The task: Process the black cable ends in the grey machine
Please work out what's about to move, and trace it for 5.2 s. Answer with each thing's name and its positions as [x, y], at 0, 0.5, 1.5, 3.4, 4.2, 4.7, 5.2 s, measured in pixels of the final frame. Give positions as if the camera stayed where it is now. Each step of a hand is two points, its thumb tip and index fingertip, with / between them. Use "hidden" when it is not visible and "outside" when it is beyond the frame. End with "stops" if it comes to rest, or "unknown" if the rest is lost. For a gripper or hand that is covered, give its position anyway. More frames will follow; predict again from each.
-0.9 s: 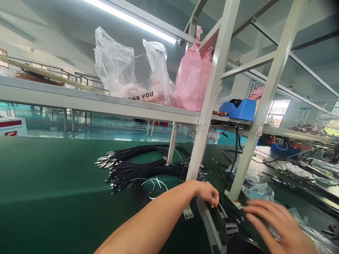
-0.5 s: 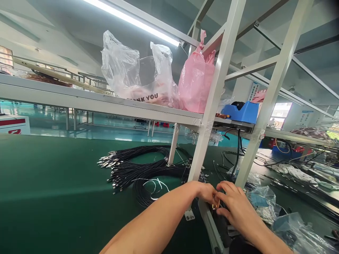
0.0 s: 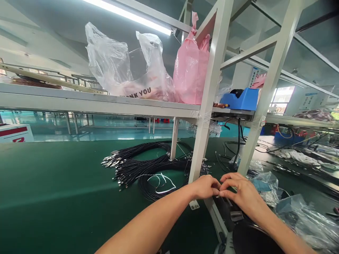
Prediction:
left hand: [221, 196]/[220, 194] [220, 190]/[219, 191] [215, 190]/[219, 189] [217, 229]/[229, 215] [214, 217]/[227, 213] [216, 223]/[230, 219] [215, 223]/[229, 219]
right hand: [220, 191]/[222, 195] [232, 187]/[222, 186] [224, 191]/[225, 195] [249, 216]/[236, 223] [233, 207]/[230, 218] [243, 212]/[233, 226] [240, 213]/[231, 227]

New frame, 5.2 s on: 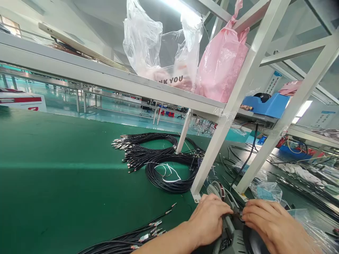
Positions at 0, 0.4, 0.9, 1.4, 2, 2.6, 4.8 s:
grey machine with black reel: [237, 231] [237, 231] [237, 231] [237, 231] [237, 231] [237, 231] [227, 219]
clear plastic machine cover: [211, 175] [211, 175] [211, 175] [211, 175] [211, 175] [211, 175] [215, 166]
left hand: [220, 217]/[236, 215] [222, 216]/[237, 215] [223, 217]/[236, 218] [224, 219]/[237, 218] [224, 221]/[236, 217] [219, 221]/[239, 213] [208, 172]/[214, 175]
right hand: [253, 212]/[241, 223] [255, 218]/[242, 222] [252, 217]/[243, 221] [258, 219]/[245, 221] [261, 221]/[250, 221] [254, 223]/[254, 226] unknown

